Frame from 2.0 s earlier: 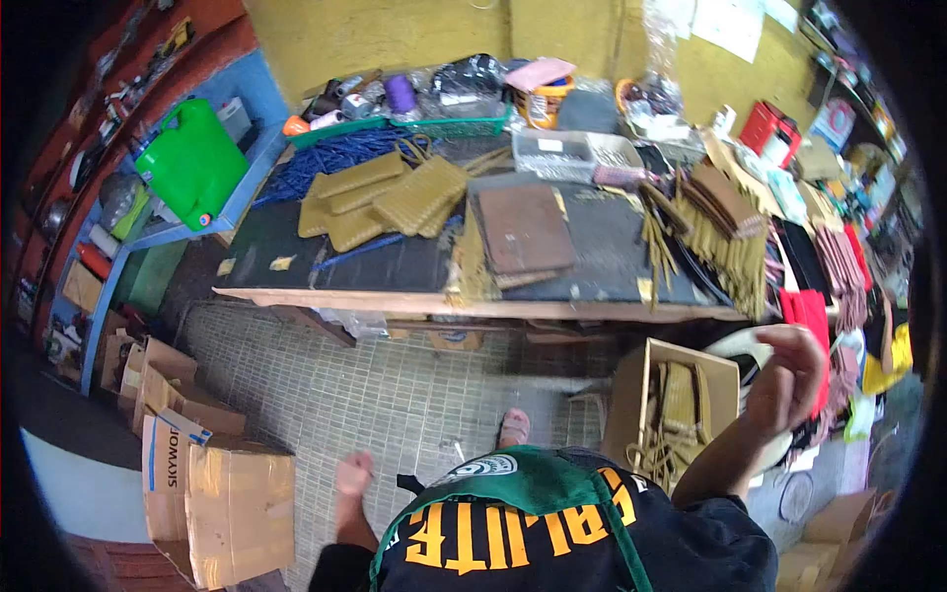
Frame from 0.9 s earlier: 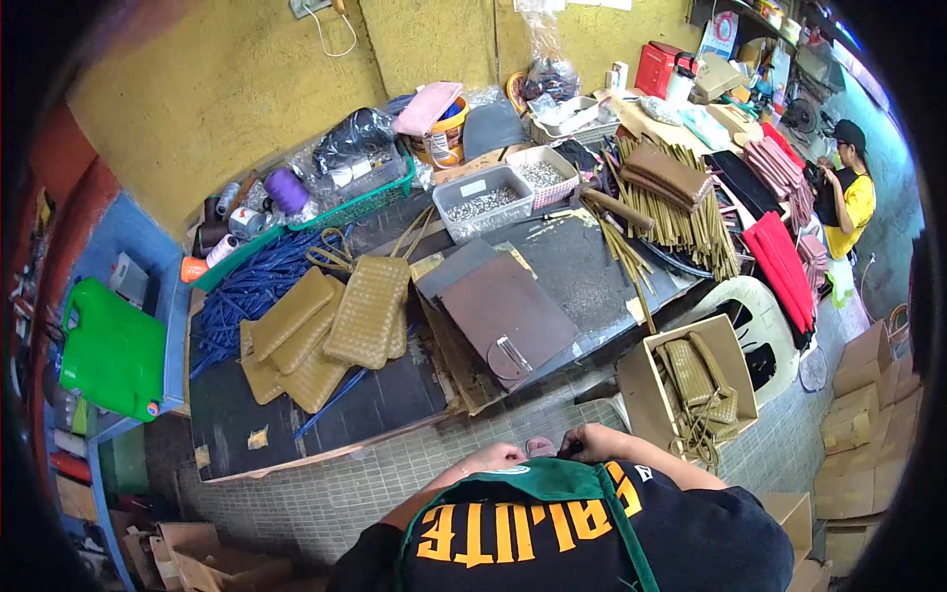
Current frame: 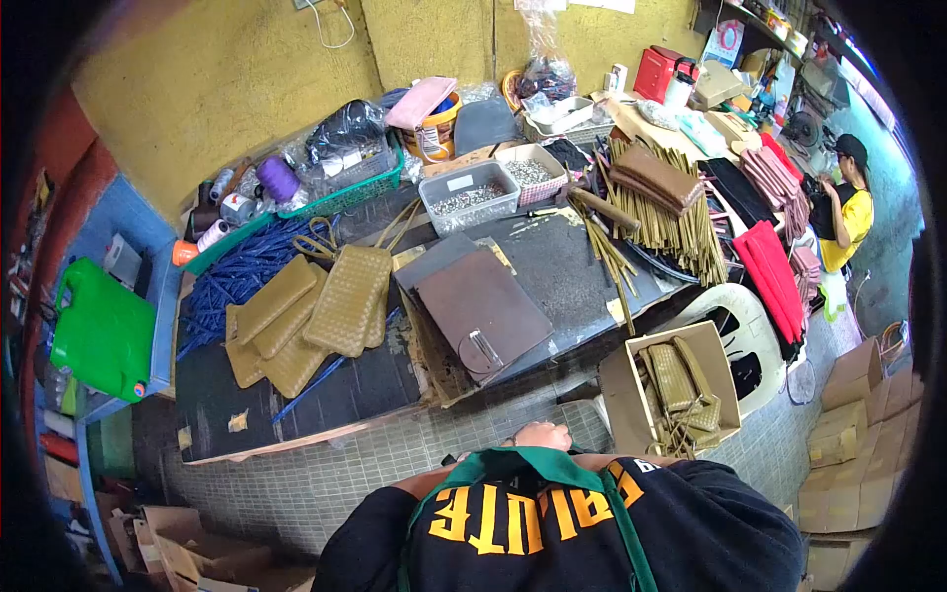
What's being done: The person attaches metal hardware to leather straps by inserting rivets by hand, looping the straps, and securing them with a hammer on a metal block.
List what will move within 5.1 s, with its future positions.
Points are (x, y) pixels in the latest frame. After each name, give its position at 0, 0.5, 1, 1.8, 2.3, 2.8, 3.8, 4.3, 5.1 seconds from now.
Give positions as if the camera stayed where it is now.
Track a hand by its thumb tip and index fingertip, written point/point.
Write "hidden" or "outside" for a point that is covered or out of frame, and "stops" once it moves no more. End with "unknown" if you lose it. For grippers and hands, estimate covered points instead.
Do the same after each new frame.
olive woven pouch with wrist loop: (349, 299) (349, 299) (349, 299) (349, 299) (349, 299) (349, 299) (358, 294) (360, 299) (403, 298)
left hand: (562, 456)/(556, 450) (497, 460)/(513, 456) (414, 379)/(423, 368) (428, 312)/(420, 298) (426, 313)/(420, 296) (415, 310)/(431, 294) (350, 259)/(333, 260) (355, 247)/(339, 255) (409, 247)/(398, 240)
right hand: (552, 481)/(549, 474) (560, 480)/(559, 474) (546, 352)/(555, 322) (508, 292)/(509, 264) (495, 248)/(497, 217) (457, 221)/(459, 235) (588, 283)/(586, 271) (598, 361)/(605, 345) (516, 265)/(508, 251)

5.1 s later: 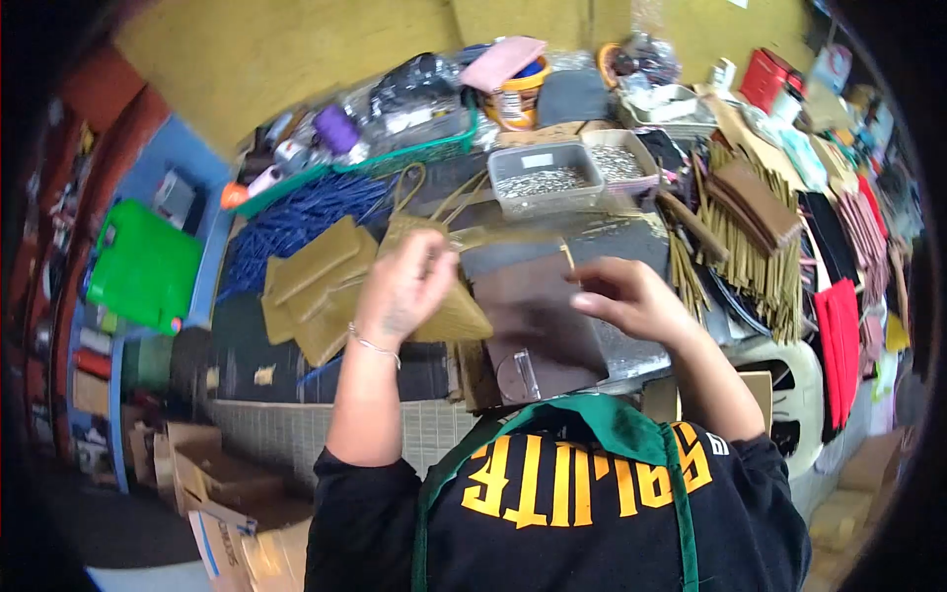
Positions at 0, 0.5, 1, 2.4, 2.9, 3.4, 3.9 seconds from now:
olive woven pouch with wrist loop: (438, 308) (371, 333) (465, 334) (406, 310) (407, 323) stops
olive woven zipper pouch: (315, 260) (315, 260) (315, 260) (315, 260) (317, 255) (407, 245) (435, 298)
left hand: (450, 256)/(437, 246) (474, 293)/(465, 280) (488, 295)/(482, 272) (376, 227)/(372, 232) (286, 263)/(274, 269) (324, 265)/(299, 250) (364, 286)/(361, 269)
right hand: (577, 303)/(573, 278) (530, 251)/(506, 230) (537, 255)/(515, 236) (546, 250)/(542, 224) (670, 293)/(667, 284) (519, 217)/(508, 183) (542, 235)/(525, 235)

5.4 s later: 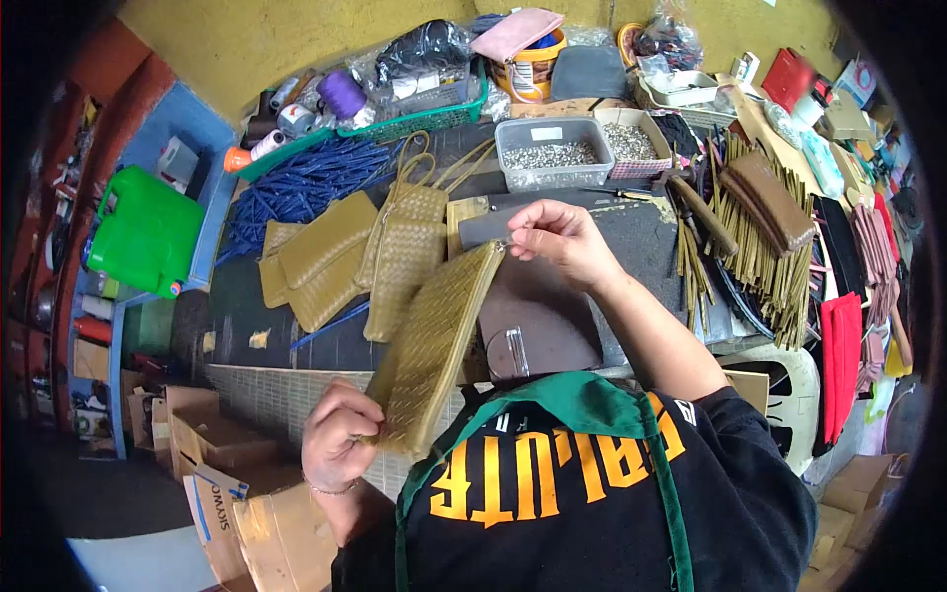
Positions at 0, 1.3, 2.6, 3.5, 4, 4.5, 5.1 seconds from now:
olive woven zipper pouch: (436, 348) (495, 347) (500, 349) hidden hidden hidden hidden
wooden-handled hammer: (701, 213) (690, 194) (631, 264) stops
olive leather strap: hidden hidden hidden (689, 202) (612, 181) (646, 204) (642, 203)
left hand: (381, 430)/(368, 430) (475, 289)/(486, 306) (486, 320)/(493, 339) (539, 303)/(543, 274) (572, 312)/(568, 329) (553, 318)/(549, 337) (528, 316)/(528, 327)
right hand: (520, 234)/(512, 226) (703, 207)/(705, 199) (635, 213)/(636, 211) (691, 172)/(680, 178) (617, 133)/(596, 140) (705, 103)/(678, 110) (710, 118)/(694, 110)

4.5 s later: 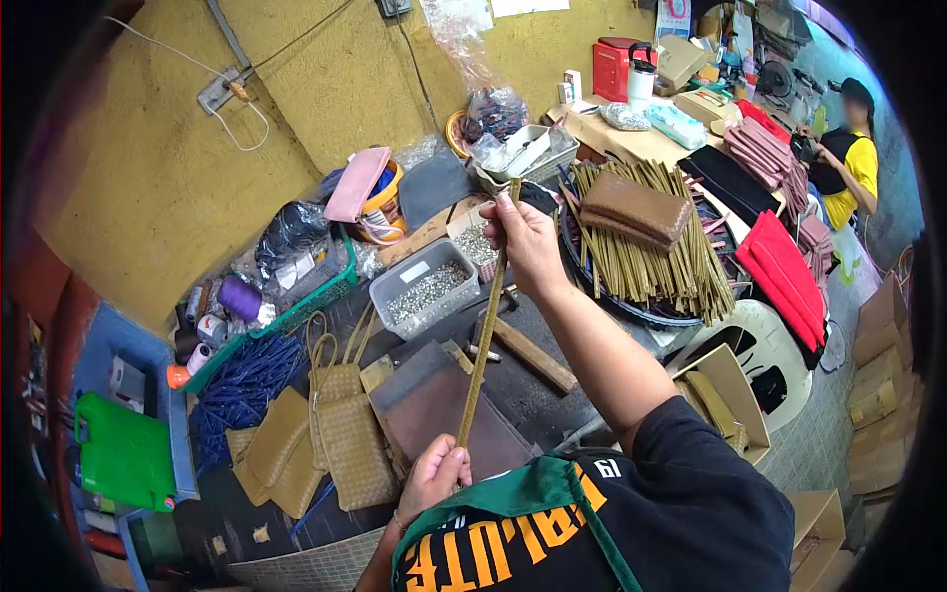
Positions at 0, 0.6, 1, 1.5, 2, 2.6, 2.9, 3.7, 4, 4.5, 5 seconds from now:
olive leather strap: (487, 326) (481, 329) (449, 373) (456, 377) (457, 378) (454, 382) (454, 382) (465, 376) (467, 376) (467, 374) (470, 364)
left hand: (459, 451)/(464, 466) (440, 457)/(444, 466) (398, 482)/(405, 488) (390, 482)/(396, 486) (390, 481)/(397, 487) (388, 482)/(394, 487) (395, 481)/(402, 485) (405, 469)/(393, 445) (395, 467)/(390, 448) (394, 463)/(392, 449) (404, 469)/(397, 452)
right hand: (502, 195)/(484, 216) (510, 210)/(492, 212) (502, 262)/(501, 273) (515, 273)/(515, 278) (517, 276)/(516, 283) (507, 292)/(510, 298) (505, 288)/(508, 297) (554, 252)/(541, 262) (559, 252)/(547, 261) (559, 257)/(547, 265) (537, 245)/(524, 253)

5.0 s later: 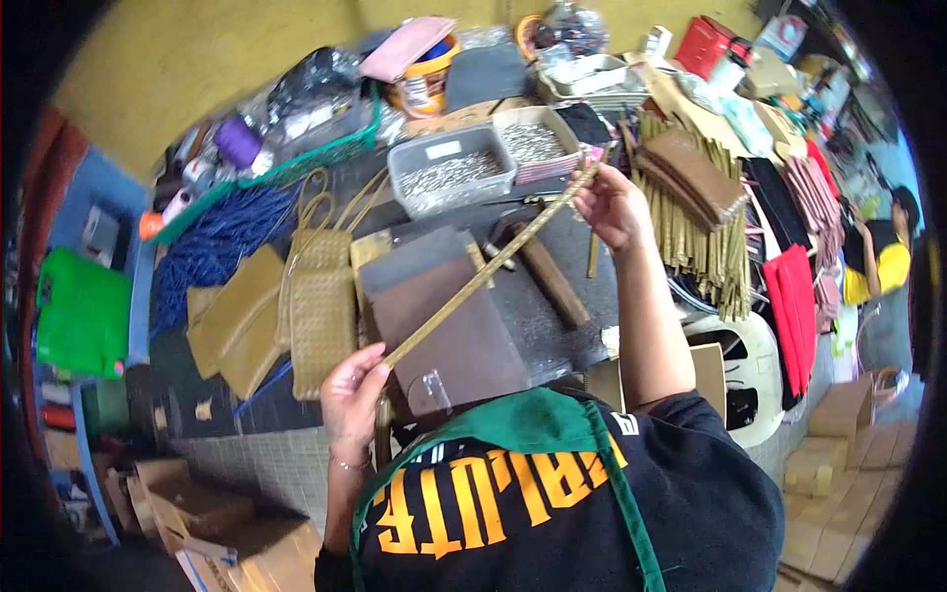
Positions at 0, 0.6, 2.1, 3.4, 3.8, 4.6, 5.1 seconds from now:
olive woven zipper pouch: (385, 432) (385, 432) hidden (378, 437) (379, 444) (369, 448) (383, 433)
olive leather strap: (496, 263) (500, 253) (361, 287) (427, 299) (402, 285) (393, 286) (402, 268)
left hand: (384, 368)/(380, 345) (379, 365)/(379, 355) (380, 318)/(375, 290) (365, 406)/(368, 406) (375, 400)/(379, 393) (354, 388)/(359, 390) (387, 354)/(393, 361)
right hand: (604, 164)/(588, 166) (615, 154)/(597, 152) (470, 400)/(439, 380) (438, 343)/(432, 337) (403, 315)/(398, 308) (393, 319)/(393, 315) (397, 312)/(393, 288)

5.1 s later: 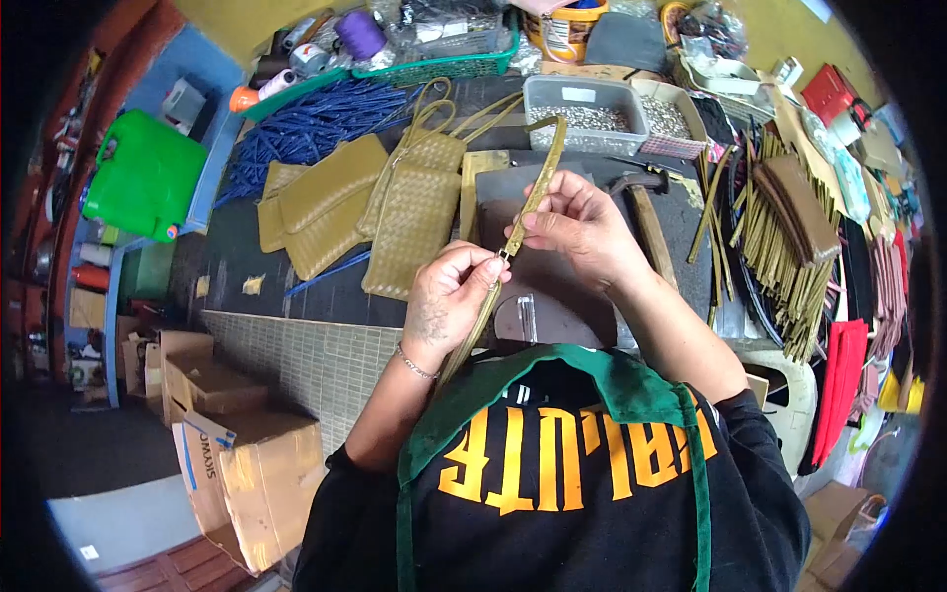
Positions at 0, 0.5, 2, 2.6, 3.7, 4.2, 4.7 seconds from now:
olive woven zipper pouch: (465, 343) (464, 336) (477, 319) (474, 310) hidden hidden hidden
olive leather strap: (545, 178) (552, 214) (525, 189) (509, 160) (555, 181) (559, 185) (563, 186)
left hand: (499, 261)/(500, 270) (494, 263)/(485, 228) (486, 272)/(481, 274) (471, 257)/(477, 258) (504, 258)/(501, 253) stops
right hand: (529, 218)/(528, 194) (534, 254)/(534, 235) (510, 249)/(510, 226) (652, 136)/(659, 131) (527, 262)/(519, 260) (530, 261)/(521, 257) (534, 251)/(526, 251)

